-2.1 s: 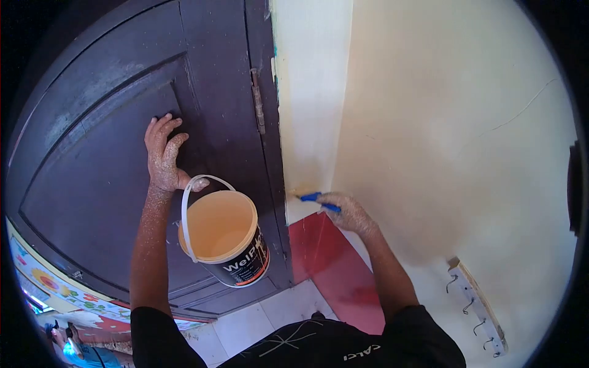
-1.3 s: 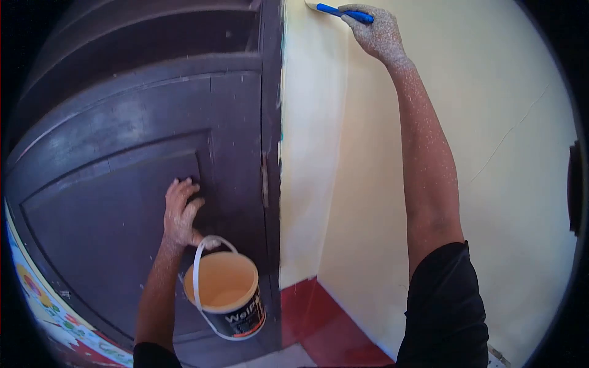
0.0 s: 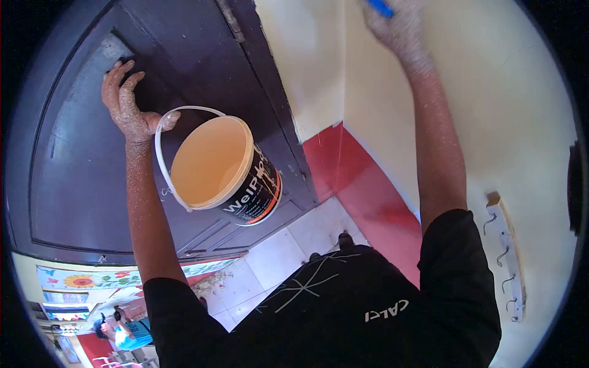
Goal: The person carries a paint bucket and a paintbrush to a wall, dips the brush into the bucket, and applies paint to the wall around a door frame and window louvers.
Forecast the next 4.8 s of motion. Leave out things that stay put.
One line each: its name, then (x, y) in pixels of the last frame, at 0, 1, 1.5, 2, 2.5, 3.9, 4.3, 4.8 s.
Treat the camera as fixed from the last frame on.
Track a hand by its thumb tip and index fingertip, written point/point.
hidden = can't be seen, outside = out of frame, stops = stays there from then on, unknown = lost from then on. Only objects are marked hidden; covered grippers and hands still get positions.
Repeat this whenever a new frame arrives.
black paint bucket with white handle: (225, 171) (247, 170) (205, 182) (190, 190) (187, 188) (217, 174) (233, 170) (228, 175)
blue-handled paintbrush: (377, 5) (355, 172) (294, 128) (211, 179) (209, 167) (358, 127) (335, 151) (325, 110)
left hand: (182, 106)/(142, 70) (188, 113)/(152, 69) (189, 121)/(146, 75) (184, 132)/(145, 83) (184, 132)/(142, 83) (187, 125)/(152, 74) (189, 125)/(156, 75) (197, 121)/(162, 70)
right hand: outside (371, 179)/(368, 176) (351, 127)/(329, 112) (209, 172)/(215, 160) (207, 158)/(217, 148) (384, 142)/(376, 136) (351, 160)/(349, 157) (342, 116)/(340, 116)

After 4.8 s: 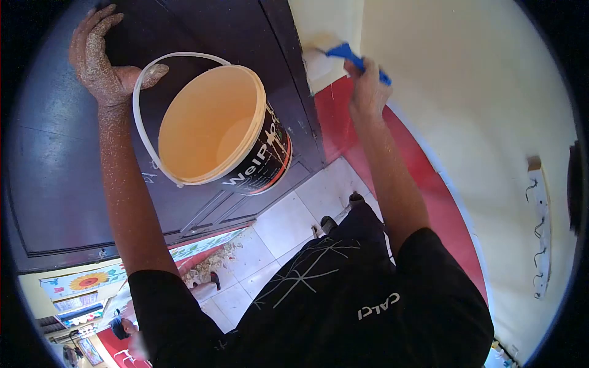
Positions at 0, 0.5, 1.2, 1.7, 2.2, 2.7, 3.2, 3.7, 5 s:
black paint bucket with white handle: (225, 131) (233, 131) (236, 129) (233, 128) (237, 131) (241, 125) (238, 127) (241, 128) (249, 128)
blue-handled paintbrush: (342, 52) (408, 3) (348, 102) (345, 59) (396, 51) (367, 91) (359, 84) (392, 33) outside
right hand: (364, 59)/(361, 59) (441, 29)/(429, 24) (364, 108)/(362, 106) (368, 66)/(362, 66) (421, 70)/(416, 68) (384, 96)/(382, 95) (374, 86)/(372, 84) (416, 52)/(413, 49) outside

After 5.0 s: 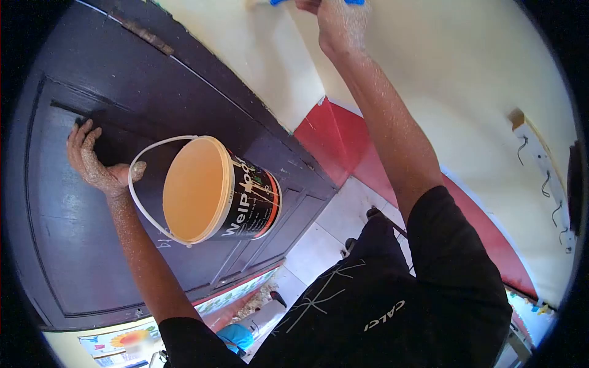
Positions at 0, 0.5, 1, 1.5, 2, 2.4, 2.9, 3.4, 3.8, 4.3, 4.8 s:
black paint bucket with white handle: (220, 191) (205, 195) (208, 190) (220, 186) (217, 188) (213, 189) (209, 189) (210, 190) (208, 189) (207, 194) (204, 202)
blue-handled paintbrush: (279, 2) outside (299, 30) (329, 102) (345, 118) (339, 104) (331, 97) (341, 100) (328, 110) (277, 26) outside
right hand: outside outside (322, 42)/(321, 38) (343, 110)/(340, 107) (362, 115)/(359, 116) (355, 102)/(355, 102) (345, 93)/(346, 92) (360, 97)/(358, 98) (344, 105)/(342, 106) (310, 15)/(305, 17) outside

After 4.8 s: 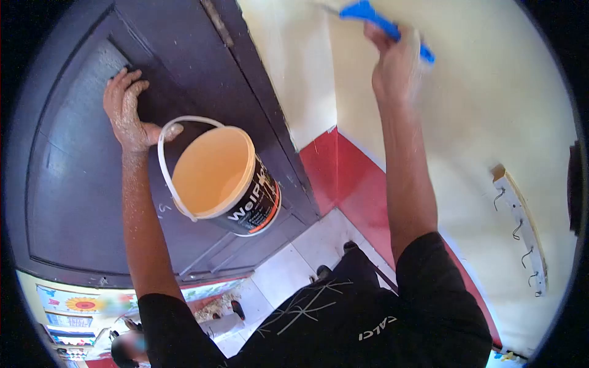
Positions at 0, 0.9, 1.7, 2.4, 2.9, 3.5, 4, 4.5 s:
blue-handled paintbrush: (361, 11) (321, 151) (325, 153) (316, 129) (322, 152) (320, 147) (327, 147) (343, 125)
right hand: (400, 25)/(392, 24) (337, 150)/(336, 151) (343, 151)/(342, 152) (338, 131)/(335, 132) (338, 150)/(336, 151) (336, 146)/(334, 148) (342, 144)/(340, 147) (362, 125)/(360, 126)

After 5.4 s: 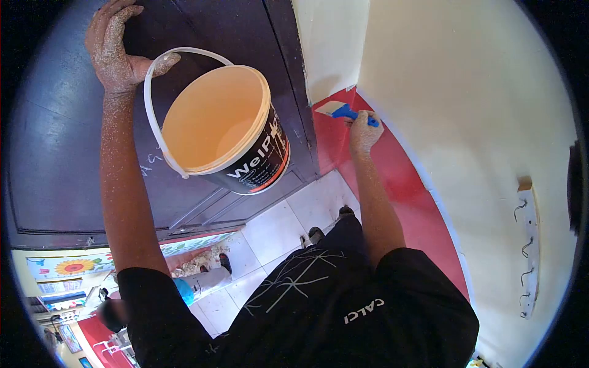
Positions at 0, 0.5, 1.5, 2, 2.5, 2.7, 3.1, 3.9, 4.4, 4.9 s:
black paint bucket with white handle: (225, 130) (224, 130) (224, 130) (227, 128) (227, 129) (225, 130) (205, 141) (198, 153) (202, 148) (205, 146)
blue-handled paintbrush: (343, 111) (340, 102) (369, 102) (361, 79) (371, 92) (351, 102) (357, 19) hidden (341, 12) hidden
left hand: (185, 47)/(145, 1) (185, 54)/(134, 10) (187, 57)/(139, 1) (185, 45)/(146, 1) (185, 48)/(143, 2) (186, 53)/(140, 8) (181, 53)/(130, 13) (176, 58)/(127, 16) (179, 57)/(130, 14) (180, 55)/(131, 12)
right hand: (364, 111)/(361, 112) (358, 105)/(356, 107) (387, 105)/(385, 106) (382, 80)/(380, 82) (394, 95)/(389, 96) (370, 100)/(365, 103) (390, 25)/(386, 25) unknown

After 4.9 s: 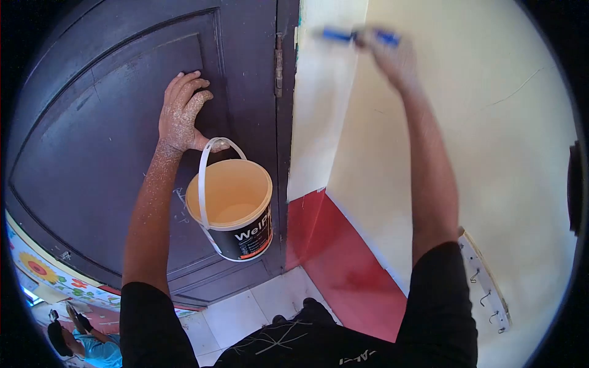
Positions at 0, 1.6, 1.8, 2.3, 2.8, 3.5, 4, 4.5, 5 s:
blue-handled paintbrush: (338, 36) hidden (337, 32) (325, 165) (308, 175) (312, 97) outside outside (322, 142)
right hand: (359, 39)/(360, 42) outside (350, 47)/(351, 40) (332, 178)/(333, 170) (320, 182)/(318, 177) (329, 100)/(329, 94) outside outside (329, 161)/(330, 151)

